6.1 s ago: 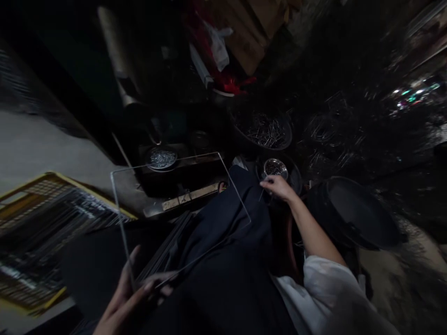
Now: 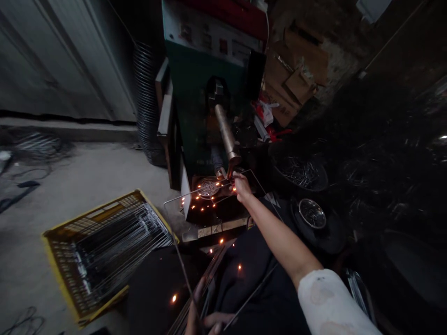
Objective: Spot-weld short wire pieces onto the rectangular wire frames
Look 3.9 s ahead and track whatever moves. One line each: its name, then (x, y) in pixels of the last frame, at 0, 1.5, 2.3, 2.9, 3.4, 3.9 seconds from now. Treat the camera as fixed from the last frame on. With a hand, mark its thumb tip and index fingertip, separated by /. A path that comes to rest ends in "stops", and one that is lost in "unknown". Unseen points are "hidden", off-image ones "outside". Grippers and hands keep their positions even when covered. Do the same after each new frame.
rectangular wire frame: hidden (232, 238) (238, 229) (237, 221) (234, 212) (226, 181)
U-shaped wire piece: (225, 185) (222, 190) (229, 185) (228, 176) (225, 171) (221, 148)
straight wire rod: hidden hidden (239, 224) (242, 215) (238, 207) (232, 183)

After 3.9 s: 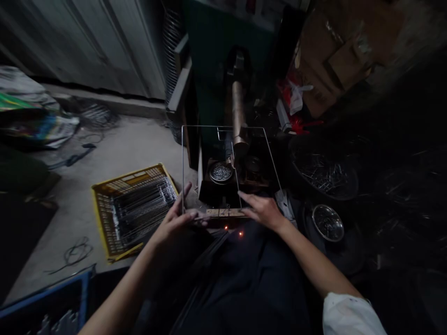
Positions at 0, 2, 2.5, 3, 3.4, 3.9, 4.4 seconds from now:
rectangular wire frame: (230, 171) (219, 245) (233, 221) (245, 201) (226, 193) (210, 189) (205, 185)
U-shaped wire piece: (229, 134) (228, 212) hidden hidden hidden hidden hidden
straight wire rod: (236, 174) (233, 258) hidden hidden hidden hidden hidden
small metal pin: hidden hidden hidden (331, 213) (252, 183) (236, 175) (233, 170)
right hand: (244, 211)/(238, 193) (277, 258)/(279, 261) (325, 218)/(323, 218) (326, 204)/(326, 208) (250, 183)/(251, 188) (234, 177)/(237, 180) (231, 173)/(234, 173)

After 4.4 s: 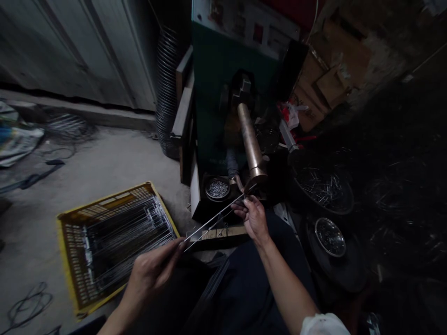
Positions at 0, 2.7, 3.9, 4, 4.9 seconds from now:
rectangular wire frame: (218, 216) (224, 211) (246, 197) (246, 195) (245, 193)
left hand: (185, 250)/(189, 243) (194, 238)/(195, 240) (226, 217)/(228, 222) (227, 216)/(229, 220) (228, 210)/(228, 213)
right hand: (244, 199)/(245, 198) (303, 216)/(299, 210) (244, 204)/(242, 208) (245, 202)/(243, 207) (246, 199)/(242, 200)

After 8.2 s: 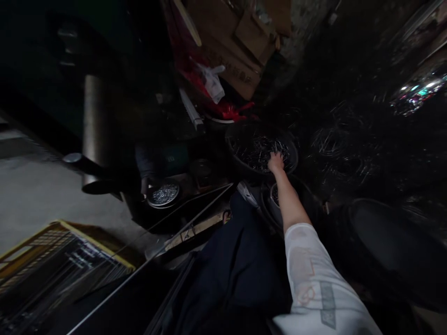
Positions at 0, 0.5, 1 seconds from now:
U-shaped wire piece: hidden (280, 157) (269, 241)
right hand: (270, 160)/(270, 156) (279, 163)/(277, 154) (267, 228)/(266, 225)

